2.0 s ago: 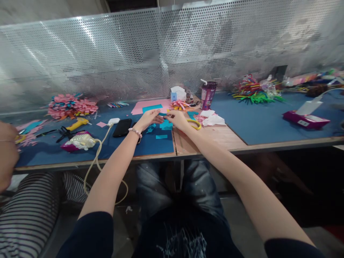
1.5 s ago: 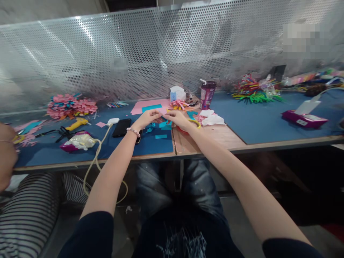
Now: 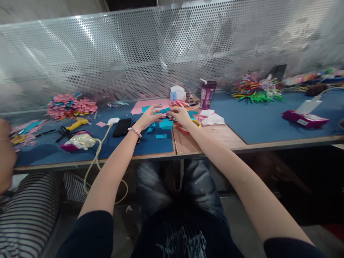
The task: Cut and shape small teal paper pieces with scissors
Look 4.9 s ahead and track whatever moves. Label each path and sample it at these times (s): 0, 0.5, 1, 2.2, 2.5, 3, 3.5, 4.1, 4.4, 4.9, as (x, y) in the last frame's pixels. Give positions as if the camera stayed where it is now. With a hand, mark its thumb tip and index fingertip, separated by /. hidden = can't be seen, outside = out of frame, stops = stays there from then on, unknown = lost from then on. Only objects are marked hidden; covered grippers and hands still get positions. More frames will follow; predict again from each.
left hand: (163, 114)/(163, 108) (163, 114)/(162, 114) (164, 113)/(161, 114) (165, 114)/(165, 111) stops

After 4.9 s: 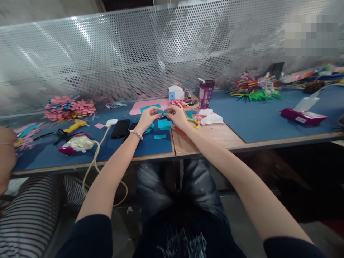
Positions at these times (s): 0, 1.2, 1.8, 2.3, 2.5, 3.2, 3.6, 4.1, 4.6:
left hand: (162, 115)/(162, 111) (162, 114)/(163, 110) (162, 114)/(164, 111) (162, 114)/(163, 111) (162, 114)/(163, 111) (162, 114)/(162, 110) (162, 115)/(163, 110) (162, 115)/(162, 111) (163, 116)/(162, 118)
right hand: (164, 114)/(165, 111) (164, 114)/(166, 112) (164, 114)/(166, 113) (164, 114)/(165, 112) (164, 114)/(165, 113) (162, 116)/(166, 118) stops

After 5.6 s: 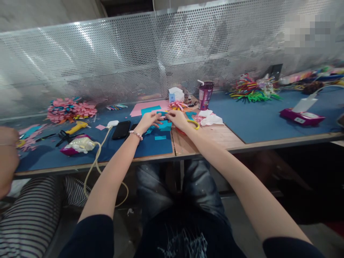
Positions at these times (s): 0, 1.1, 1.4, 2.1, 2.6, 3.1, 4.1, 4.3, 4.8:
left hand: (161, 114)/(161, 118) (162, 116)/(162, 112) (161, 117)/(162, 110) (161, 116)/(162, 111) (160, 116)/(161, 113) (158, 111)/(160, 111) (162, 117)/(159, 115) (163, 118)/(160, 115) (165, 119)/(162, 116)

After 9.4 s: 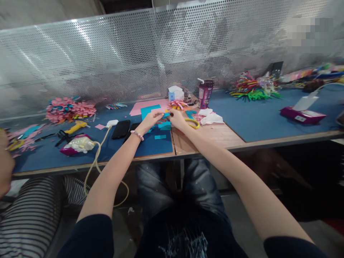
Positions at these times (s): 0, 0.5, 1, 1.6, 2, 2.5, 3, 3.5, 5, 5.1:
small teal paper piece: (166, 115) (165, 114) (165, 114) (163, 112) (164, 112) (164, 114) (163, 113) (160, 112) (159, 113) (157, 113)
left hand: (164, 115)/(166, 114) (163, 115)/(164, 112) (163, 114)/(164, 114) (162, 114)/(163, 114) (163, 117)/(164, 115) (163, 115)/(162, 117) (162, 114)/(161, 116) (160, 115)/(160, 116) (156, 113)/(159, 115) (155, 113)/(156, 114)

